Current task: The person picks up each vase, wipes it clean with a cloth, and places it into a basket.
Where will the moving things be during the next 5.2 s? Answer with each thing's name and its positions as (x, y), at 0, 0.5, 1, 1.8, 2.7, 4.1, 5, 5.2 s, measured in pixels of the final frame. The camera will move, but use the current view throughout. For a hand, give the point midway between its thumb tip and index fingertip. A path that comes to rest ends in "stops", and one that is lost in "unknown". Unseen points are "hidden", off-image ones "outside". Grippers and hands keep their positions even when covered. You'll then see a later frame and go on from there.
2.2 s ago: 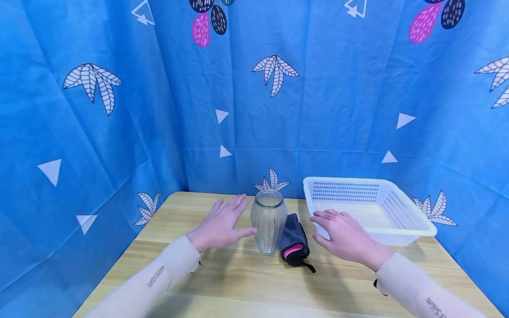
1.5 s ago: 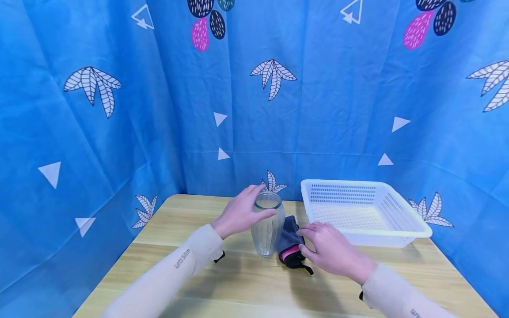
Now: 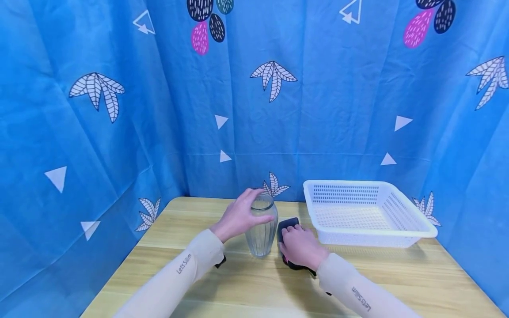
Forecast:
dark gray cloth with pink trim: (289, 241) (292, 236) (293, 236) (287, 218) (281, 228) (286, 223) (289, 227) (289, 218)
right hand: (279, 239) (284, 239) (287, 240) (288, 212) (278, 226) (284, 216) (287, 216) (286, 210)

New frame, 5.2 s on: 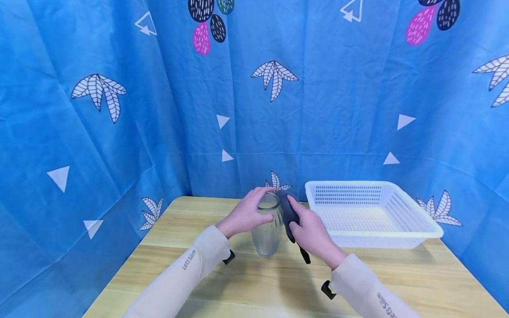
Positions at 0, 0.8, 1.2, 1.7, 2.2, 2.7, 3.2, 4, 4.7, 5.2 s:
dark gray cloth with pink trim: (289, 217) (286, 244) (291, 231) (290, 221) (287, 247) (290, 229) (288, 217) (288, 244) (289, 226) (286, 246)
right hand: (287, 209) (282, 233) (287, 220) (287, 211) (284, 234) (287, 217) (287, 212) (285, 231) (286, 217) (282, 235)

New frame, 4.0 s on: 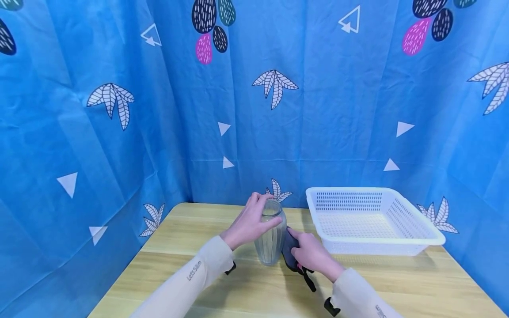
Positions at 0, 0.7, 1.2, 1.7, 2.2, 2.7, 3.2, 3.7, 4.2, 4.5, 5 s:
dark gray cloth with pink trim: (291, 251) (292, 232) (289, 253) (294, 236) (291, 226) (288, 253) (293, 232) (291, 226) (290, 253) (293, 247) (294, 224)
right hand: (287, 238) (288, 223) (285, 242) (291, 225) (289, 218) (285, 240) (290, 220) (288, 218) (285, 243) (288, 234) (290, 214)

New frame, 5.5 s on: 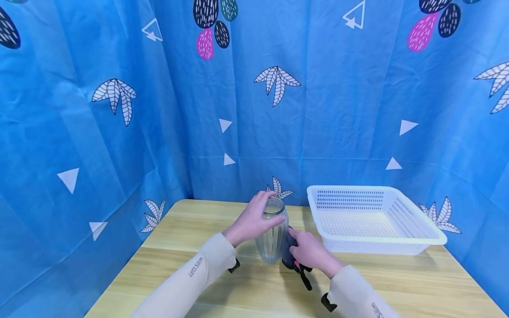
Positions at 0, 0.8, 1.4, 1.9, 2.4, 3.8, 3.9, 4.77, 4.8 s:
dark gray cloth with pink trim: (289, 249) (294, 224) (290, 250) (293, 239) (292, 222) (292, 224) (291, 226) (291, 245) (292, 244)
right hand: (286, 237) (291, 215) (287, 237) (289, 228) (288, 213) (288, 215) (288, 218) (287, 232) (288, 231)

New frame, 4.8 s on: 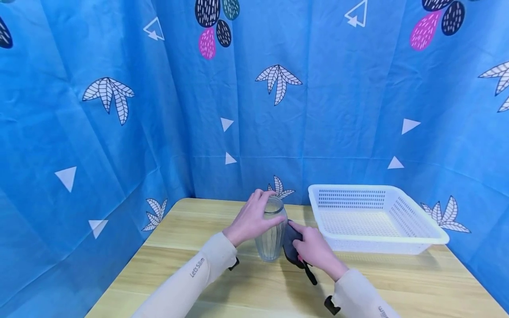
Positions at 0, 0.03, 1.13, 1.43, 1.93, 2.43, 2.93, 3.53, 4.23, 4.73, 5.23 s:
dark gray cloth with pink trim: (293, 245) (294, 243) (289, 246) (291, 247) (298, 226) (296, 228) (292, 251) (299, 221) (294, 248) (296, 237) (297, 228)
right hand: (289, 231) (290, 230) (285, 234) (288, 237) (295, 216) (293, 220) (289, 241) (296, 215) (291, 237) (294, 227) (293, 220)

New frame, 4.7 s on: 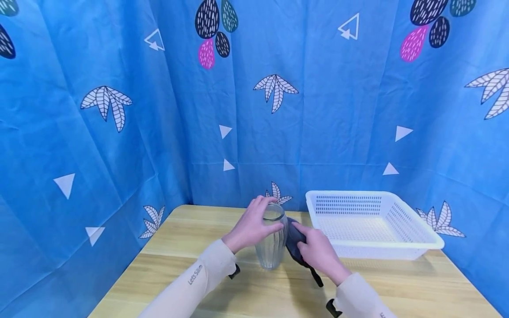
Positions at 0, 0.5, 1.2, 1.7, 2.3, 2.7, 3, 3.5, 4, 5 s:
dark gray cloth with pink trim: (296, 242) (296, 234) (294, 255) (297, 234) (294, 255) (294, 255) (297, 238) (295, 231) (292, 255) (296, 236)
right hand: (293, 232) (292, 225) (291, 245) (294, 225) (290, 243) (290, 242) (293, 229) (292, 222) (290, 244) (292, 227)

